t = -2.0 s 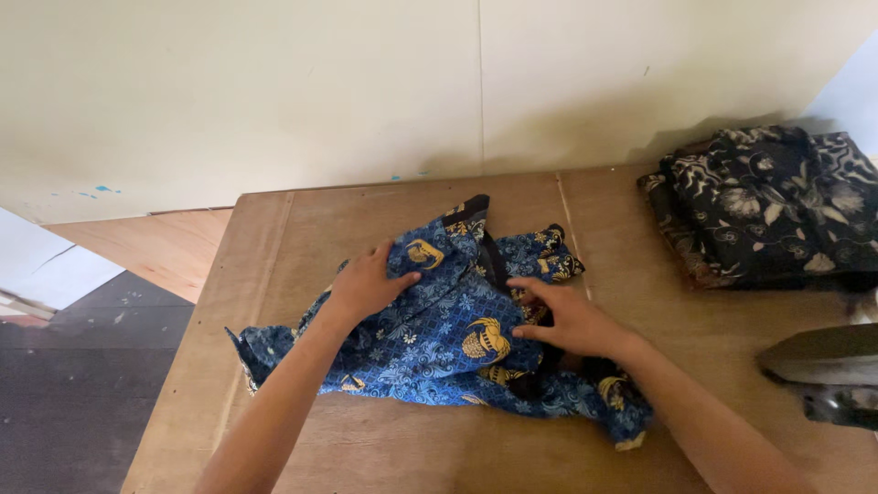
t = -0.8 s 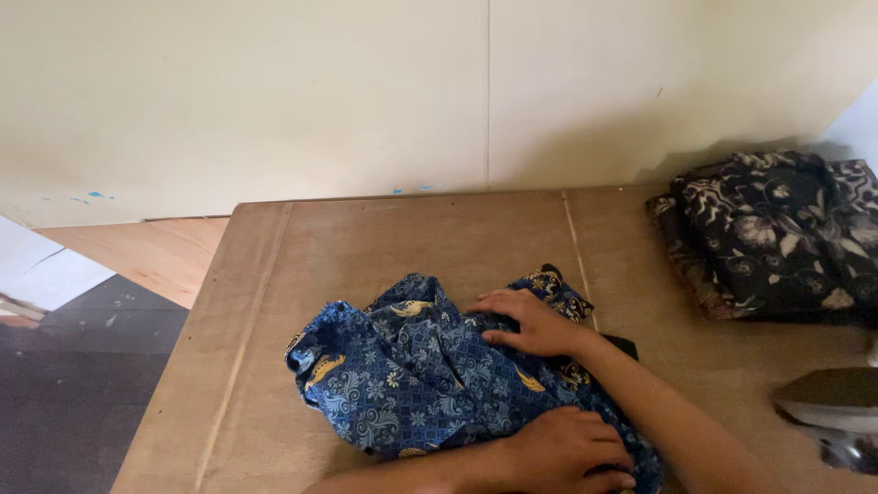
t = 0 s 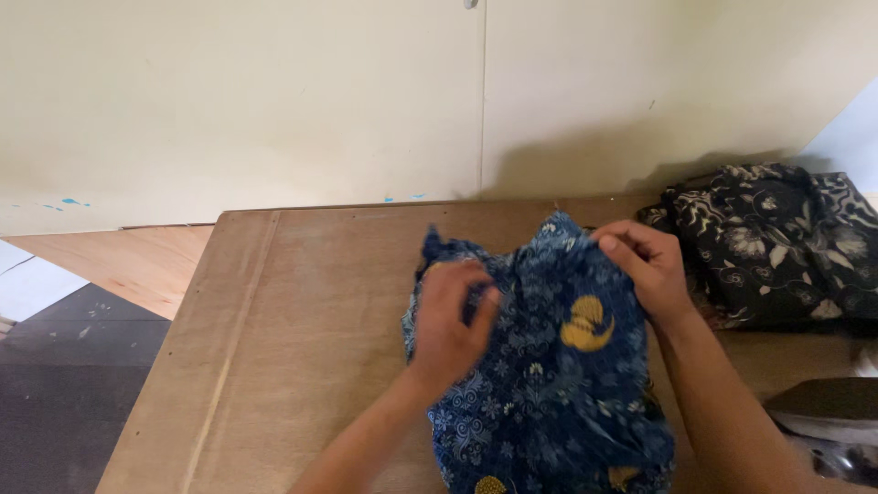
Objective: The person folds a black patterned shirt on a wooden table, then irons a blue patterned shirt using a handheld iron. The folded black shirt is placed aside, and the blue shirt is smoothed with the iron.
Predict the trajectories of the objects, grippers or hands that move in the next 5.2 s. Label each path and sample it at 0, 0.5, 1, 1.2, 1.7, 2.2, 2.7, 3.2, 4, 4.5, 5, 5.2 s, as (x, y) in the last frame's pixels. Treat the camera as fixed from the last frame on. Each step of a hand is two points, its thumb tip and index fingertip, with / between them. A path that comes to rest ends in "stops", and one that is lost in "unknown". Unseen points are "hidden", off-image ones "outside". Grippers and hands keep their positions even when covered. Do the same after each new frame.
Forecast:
blue patterned shirt: (542, 370) (542, 389) (550, 406) (551, 416) (552, 427) (556, 412) (526, 387) (534, 377) (536, 343) (463, 212) (449, 190) (445, 251)
left hand: (493, 296)/(481, 281) (476, 300)/(471, 292) (469, 351)/(461, 353) (514, 368)/(511, 368) (507, 360)/(530, 307) (477, 310)/(477, 279) (418, 283)/(405, 261) (413, 296)/(411, 257) (369, 231)/(383, 217) (330, 211)/(274, 169) (332, 236)/(302, 190) (346, 317)/(341, 277)
right hand: (605, 244)/(595, 243) (546, 296)/(547, 240) (549, 299)/(539, 227) (531, 317)/(491, 293) (554, 385)/(539, 377) (713, 387)/(667, 379) (573, 370)/(568, 294) (637, 264)/(630, 242) (735, 256)/(722, 258) (678, 147)/(680, 143) (635, 231)/(624, 218) (595, 345)/(549, 321)

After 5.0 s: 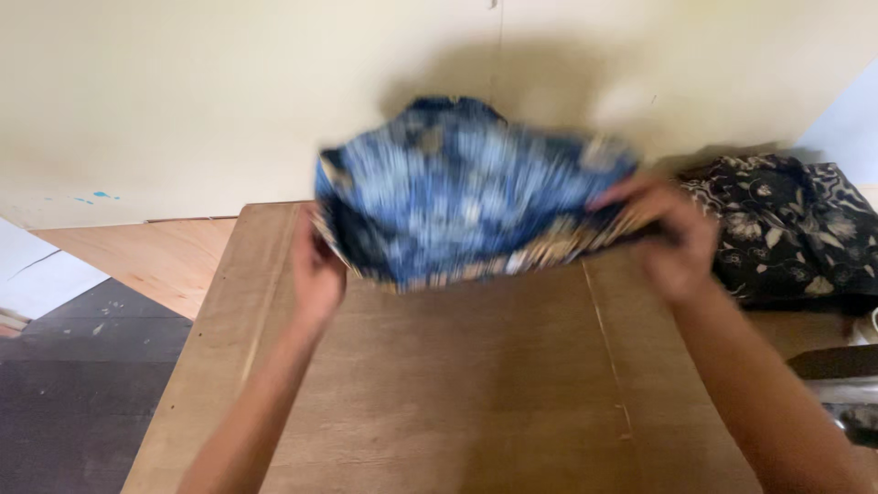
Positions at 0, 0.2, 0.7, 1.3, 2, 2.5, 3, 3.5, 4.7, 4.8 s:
blue patterned shirt: (466, 195) (457, 256) (454, 274) (463, 226) (469, 280) (465, 278) (461, 258) (467, 254) (461, 259) (461, 259)
left hand: (349, 236)/(323, 190) (357, 317)/(352, 278) (367, 326)/(363, 318) (353, 270)/(358, 267) (395, 362)/(357, 315) (479, 387)/(493, 359) (468, 346)/(477, 303) (458, 361)/(475, 342) (521, 391)/(516, 375) (568, 409)/(568, 386)
right hand: (644, 240)/(635, 227) (602, 352)/(557, 327) (528, 343)/(533, 300) (584, 217)/(584, 193) (587, 346)/(590, 279) (516, 382)/(505, 351) (505, 334)/(486, 290) (515, 342)/(490, 325) (590, 420)/(577, 360) (616, 423)/(602, 367)

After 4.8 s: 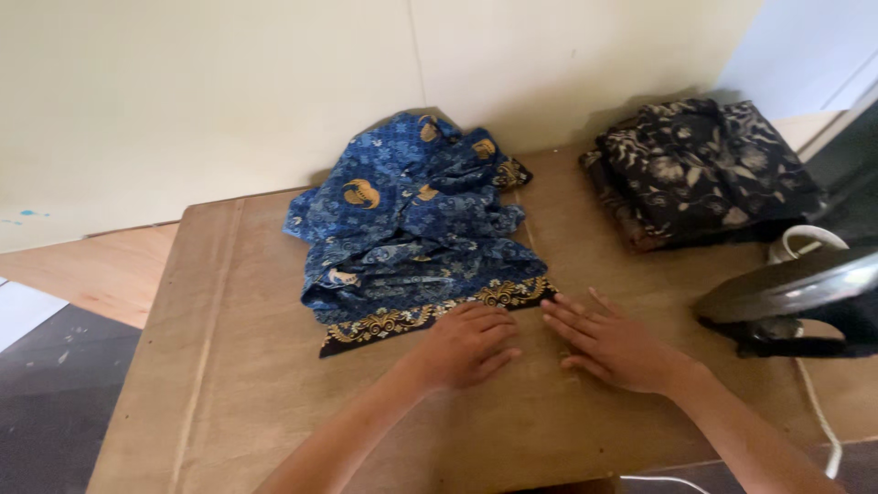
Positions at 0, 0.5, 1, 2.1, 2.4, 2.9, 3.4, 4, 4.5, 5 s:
black and silver clothes iron: (793, 302) (793, 302) (785, 294) (471, 309) (434, 313) (432, 314) (476, 296) (433, 306) (468, 300) (444, 309)
left hand: (514, 354)/(513, 333) (597, 352)/(600, 333) (498, 335)/(500, 323) (350, 297)/(355, 306) (350, 303)/(355, 290) (354, 302)/(355, 292) (362, 303)/(352, 276) (366, 316)/(370, 290) (387, 324)/(390, 296) (373, 322)/(377, 314)
right hand: (564, 361)/(545, 311) (748, 369)/(742, 374) (799, 318)/outside (430, 320)/(462, 286) (389, 331)/(418, 296) (421, 328)/(418, 287) (470, 302)/(472, 265) (413, 318)/(424, 286) (461, 305)/(465, 278) (422, 318)/(441, 288)

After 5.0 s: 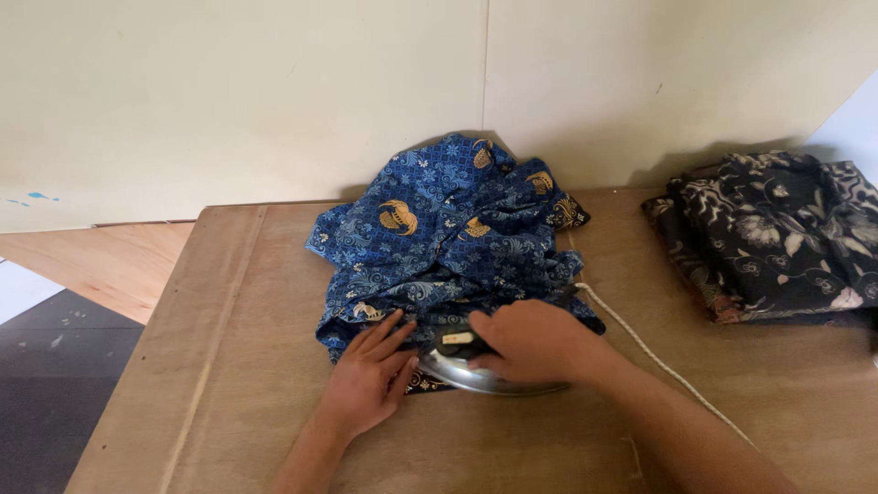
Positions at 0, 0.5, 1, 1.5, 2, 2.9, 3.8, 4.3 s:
black and silver clothes iron: (494, 360) (487, 365) (511, 349) (525, 344) (524, 343) (493, 381) (500, 370) (527, 350)
right hand: (471, 369)/(494, 335) (463, 376)/(488, 343) (489, 350)/(511, 323) (501, 345)/(527, 317) (502, 341)/(527, 314) (477, 395)/(499, 359) (485, 380)/(504, 347) (517, 362)/(526, 325)

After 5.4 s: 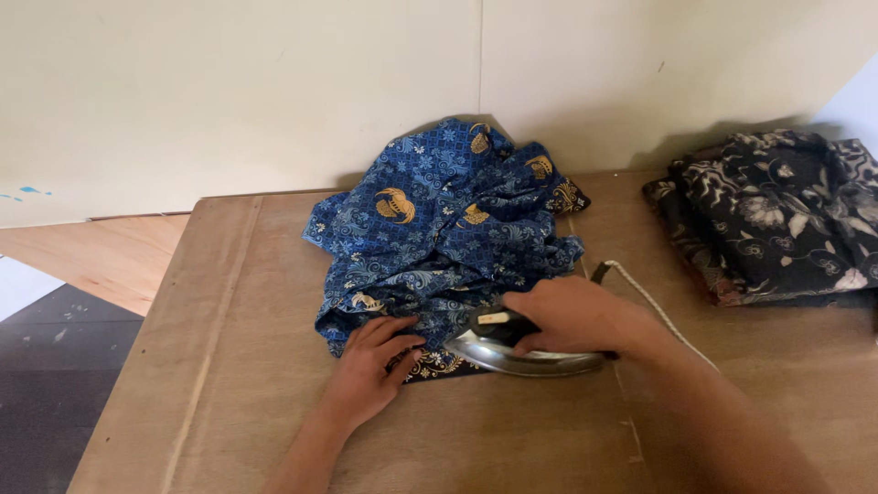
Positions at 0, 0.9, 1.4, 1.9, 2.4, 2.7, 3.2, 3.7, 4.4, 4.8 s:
black and silver clothes iron: (527, 342) (506, 341) (517, 337) (483, 348) (529, 335) (511, 342) (497, 355) (531, 340) (492, 342) (526, 344)
left hand: (417, 356)/(420, 340) (408, 351)/(418, 338) (406, 351)/(419, 338) (391, 358)/(414, 334) (396, 356)/(418, 337) (396, 356)/(418, 337) (411, 352)/(417, 337) (413, 355)/(414, 337) (406, 343)/(406, 332) (399, 337)/(396, 326)
right hand: (515, 353)/(517, 318) (490, 351)/(503, 319) (500, 345)/(518, 313) (464, 364)/(475, 323) (513, 344)/(526, 310) (496, 352)/(511, 316) (480, 367)/(492, 328) (523, 352)/(529, 316) (466, 355)/(481, 320) (511, 349)/(525, 316)

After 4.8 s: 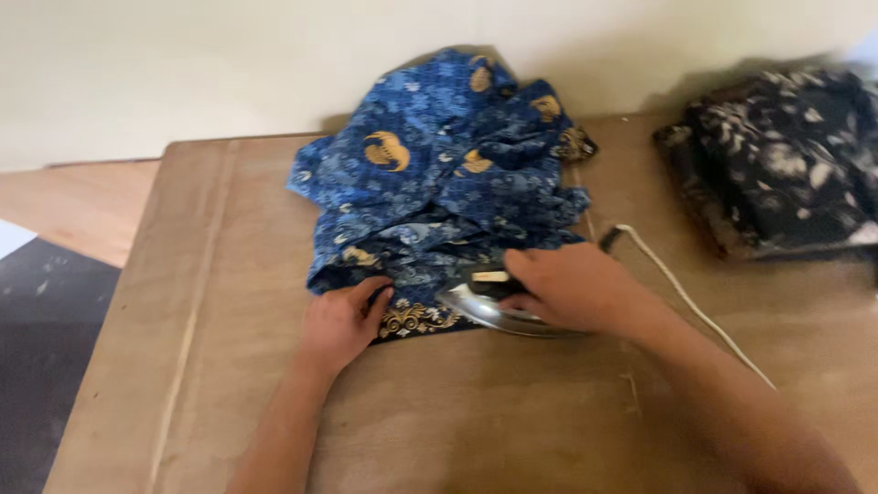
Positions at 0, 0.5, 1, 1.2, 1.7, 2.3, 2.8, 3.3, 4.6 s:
black and silver clothes iron: (521, 299) (534, 314) (377, 334) (378, 331) (439, 323) (547, 307) (546, 308) (401, 339) (404, 319)
left hand: (390, 293)/(388, 282) (343, 271)/(337, 267) (292, 275)/(311, 276) (270, 274)/(309, 277) (363, 296)/(383, 278) (419, 322)/(430, 300) (368, 340)/(380, 317) (323, 322)/(312, 332) (365, 337)/(325, 269)
right hand: (506, 304)/(521, 271) (514, 321)/(533, 286) (349, 347)/(369, 313) (351, 346)/(371, 310) (409, 331)/(429, 295) (523, 305)/(551, 276) (524, 314)/(549, 284) (382, 355)/(402, 319) (367, 332)/(390, 294)

